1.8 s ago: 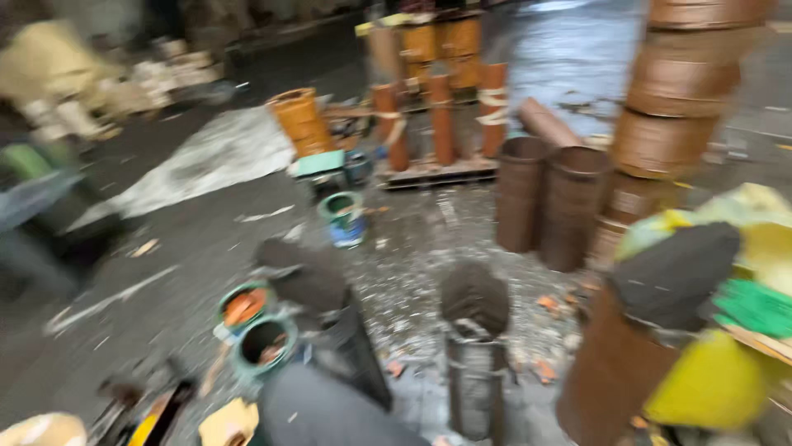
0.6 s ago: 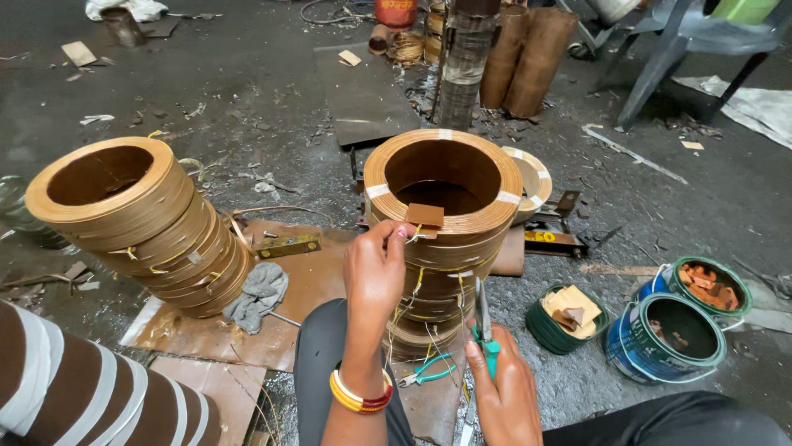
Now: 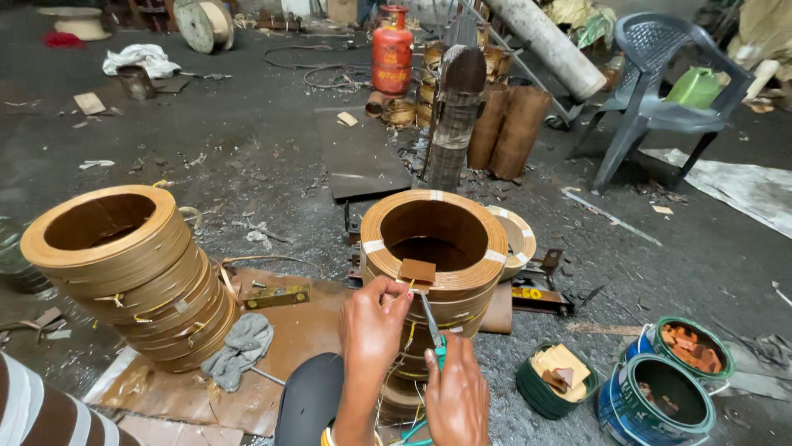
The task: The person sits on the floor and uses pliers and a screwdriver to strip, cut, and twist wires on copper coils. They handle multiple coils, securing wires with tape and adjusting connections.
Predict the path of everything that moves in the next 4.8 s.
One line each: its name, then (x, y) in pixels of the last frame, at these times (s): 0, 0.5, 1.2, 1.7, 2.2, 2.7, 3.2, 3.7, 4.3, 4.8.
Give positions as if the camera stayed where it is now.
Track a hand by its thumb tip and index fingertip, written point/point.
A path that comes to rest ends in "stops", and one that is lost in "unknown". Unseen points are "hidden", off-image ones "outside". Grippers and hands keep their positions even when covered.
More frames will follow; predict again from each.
green-handled needle-nose pliers: (436, 337) (433, 341) (425, 330) (423, 330) (422, 328) (419, 329) (420, 322) (415, 332) (412, 345) (540, 366)
left hand: (407, 291)/(400, 290) (408, 290)/(402, 291) (406, 290)/(404, 288) (404, 292)/(402, 289) (400, 293)/(397, 289) (404, 299)/(398, 303) (410, 296)/(407, 297) (390, 335)/(407, 340) (394, 375)/(408, 375) (341, 365)/(343, 309)
right hand: (432, 350)/(445, 332) (427, 352)/(441, 332) (418, 346)/(433, 327) (414, 345)/(427, 325) (408, 348)/(400, 323) (404, 347)/(392, 336) (411, 336)/(401, 332) (408, 346)/(391, 351) (408, 365)/(395, 359) (531, 379)/(522, 378)

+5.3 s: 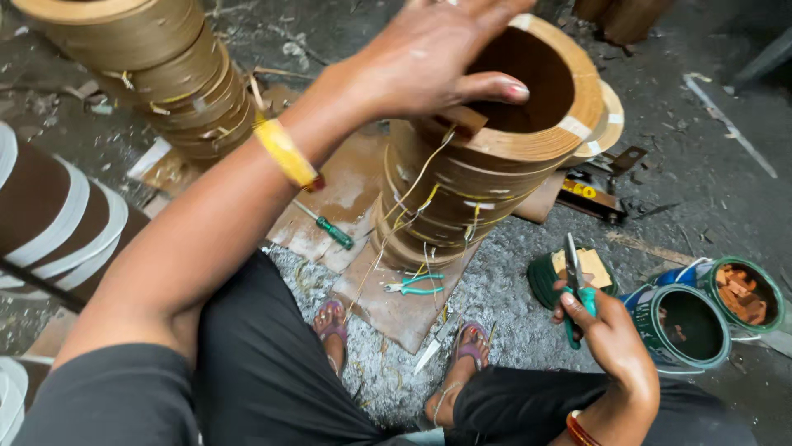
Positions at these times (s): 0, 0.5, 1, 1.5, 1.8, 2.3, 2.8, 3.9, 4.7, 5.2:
green-handled needle-nose pliers: (575, 291) (526, 317) (472, 314) (422, 311) (393, 309) (438, 329) (445, 354) (440, 367) (431, 362) (437, 366)
paper-wrapped coil with white tape: (501, 84) (503, 92) (540, 113) (540, 121) (516, 66) (317, 88) (340, 179) (335, 166) (347, 143) (347, 143)
paper-wrapped coil with white tape: (476, 173) (476, 173) (476, 173) (476, 173) (476, 173) (476, 173) (476, 173) (476, 173) (476, 173) (500, 131)
right hand: (565, 298)/(555, 293) (516, 328)/(526, 337) (332, 323)/(327, 318) (339, 306)/(329, 297) (396, 333)/(386, 319) (447, 347)/(443, 334) (451, 352)/(446, 340) (451, 371)/(450, 356) (451, 380)/(450, 375) (456, 376)/(455, 366)

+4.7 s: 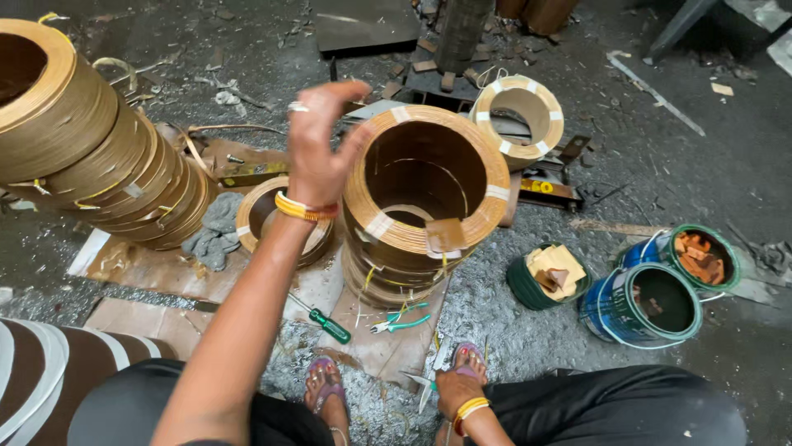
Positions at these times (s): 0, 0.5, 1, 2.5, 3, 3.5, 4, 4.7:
green-handled needle-nose pliers: (427, 384) (433, 386) (437, 377) (419, 374) (431, 370) (434, 372) (435, 368) (423, 372)
paper-wrapped coil with white tape: (424, 183) (420, 182) (328, 151) (294, 201) stops
paper-wrapped coil with brown tab: hidden hidden (428, 203) (395, 191) (419, 188) (304, 144) (275, 161) (278, 163)
paper-wrapped coil with yellow lead: (19, 87) (19, 87) (19, 87) (19, 87) (19, 87) (19, 87) (19, 87) (33, 60)
left hand: (359, 153)/(346, 117) (421, 267)/(414, 222) (331, 159)/(311, 139) (446, 258)/(413, 220) (454, 247)/(436, 224) (318, 158)/(293, 145) (307, 218)/(293, 194) (145, 134)/(140, 120)
right hand: (449, 398)/(447, 392) (453, 393)/(450, 382) (454, 388)/(453, 382) (436, 386)/(435, 381) (450, 383)/(446, 375) (454, 378)/(450, 376) (450, 378)/(449, 375) (439, 376)/(437, 371)

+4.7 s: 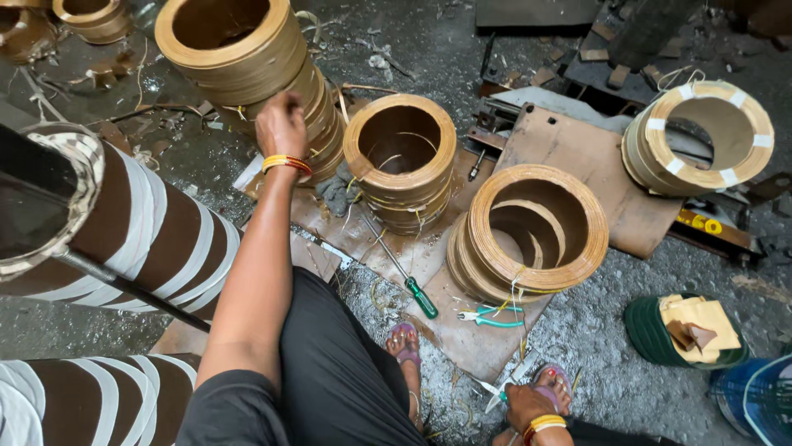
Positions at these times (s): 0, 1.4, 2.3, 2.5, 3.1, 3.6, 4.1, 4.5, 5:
green-handled needle-nose pliers: (500, 394) (480, 411) (490, 404) (488, 407) (641, 396) (629, 387) (585, 390) (576, 391) (509, 389)
paper-wrapped coil with yellow lead: (229, 35) hidden (563, 220) (571, 224) (542, 207) stops
right hand: (517, 405)/(515, 398) (503, 427)/(498, 417) (510, 424)/(508, 418) (508, 427)/(506, 423) (646, 422)/(653, 410) (624, 411)/(634, 397) (590, 408)/(593, 398) (582, 411)/(585, 403) (516, 405)/(523, 399)

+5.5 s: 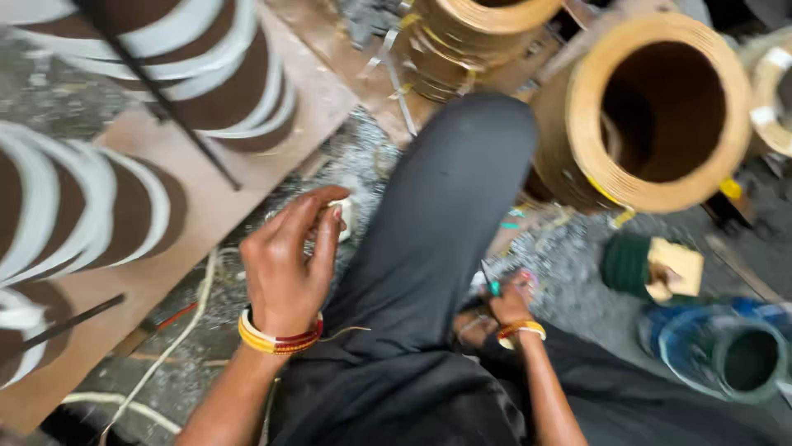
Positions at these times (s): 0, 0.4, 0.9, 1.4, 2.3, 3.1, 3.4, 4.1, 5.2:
green-handled needle-nose pliers: (493, 285) (503, 290) (564, 270) (544, 259) (578, 296) (586, 278) (566, 270) (566, 278) (552, 260)
left hand: (341, 213)/(348, 197) (583, 211)/(582, 207) (586, 206)/(602, 204) (592, 200)/(615, 200) (586, 214)/(601, 212) (587, 219)/(593, 203) (598, 215)/(601, 206) (596, 215)/(610, 211) (593, 212)/(607, 214)
right hand: (486, 297)/(492, 300) (488, 295)/(483, 297) (544, 267)/(534, 255) (531, 254)/(511, 241) (566, 297)/(553, 317) (578, 297)/(597, 302) (560, 270)/(567, 284) (550, 280)/(535, 273) (542, 250)/(552, 257)

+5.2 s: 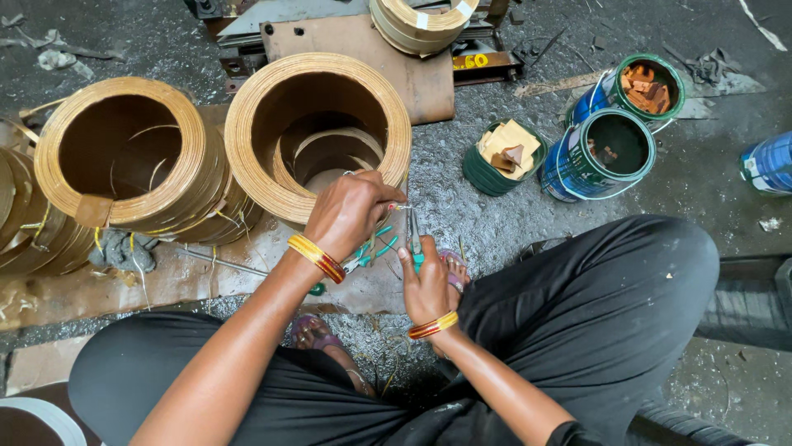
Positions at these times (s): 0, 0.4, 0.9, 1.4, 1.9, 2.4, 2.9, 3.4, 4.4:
green-handled needle-nose pliers: (415, 248) (410, 250) (415, 252) (419, 243) (422, 249) (425, 252) (426, 247) (424, 247) (439, 277)
left hand: (387, 209)/(398, 199) (384, 213)/(386, 207) (398, 242)/(401, 230) (397, 223)/(392, 203) (410, 214)/(414, 195) (393, 212)/(406, 200) (396, 210)/(402, 201) (397, 209)/(400, 200) (395, 238)/(395, 235)
right hand: (399, 251)/(414, 244) (394, 251)/(407, 245) (401, 256)/(414, 248) (409, 250)/(424, 243) (411, 252)/(425, 246) (410, 256)/(416, 246) (412, 248)/(423, 233) (411, 248)/(423, 240) (423, 281)/(422, 292)

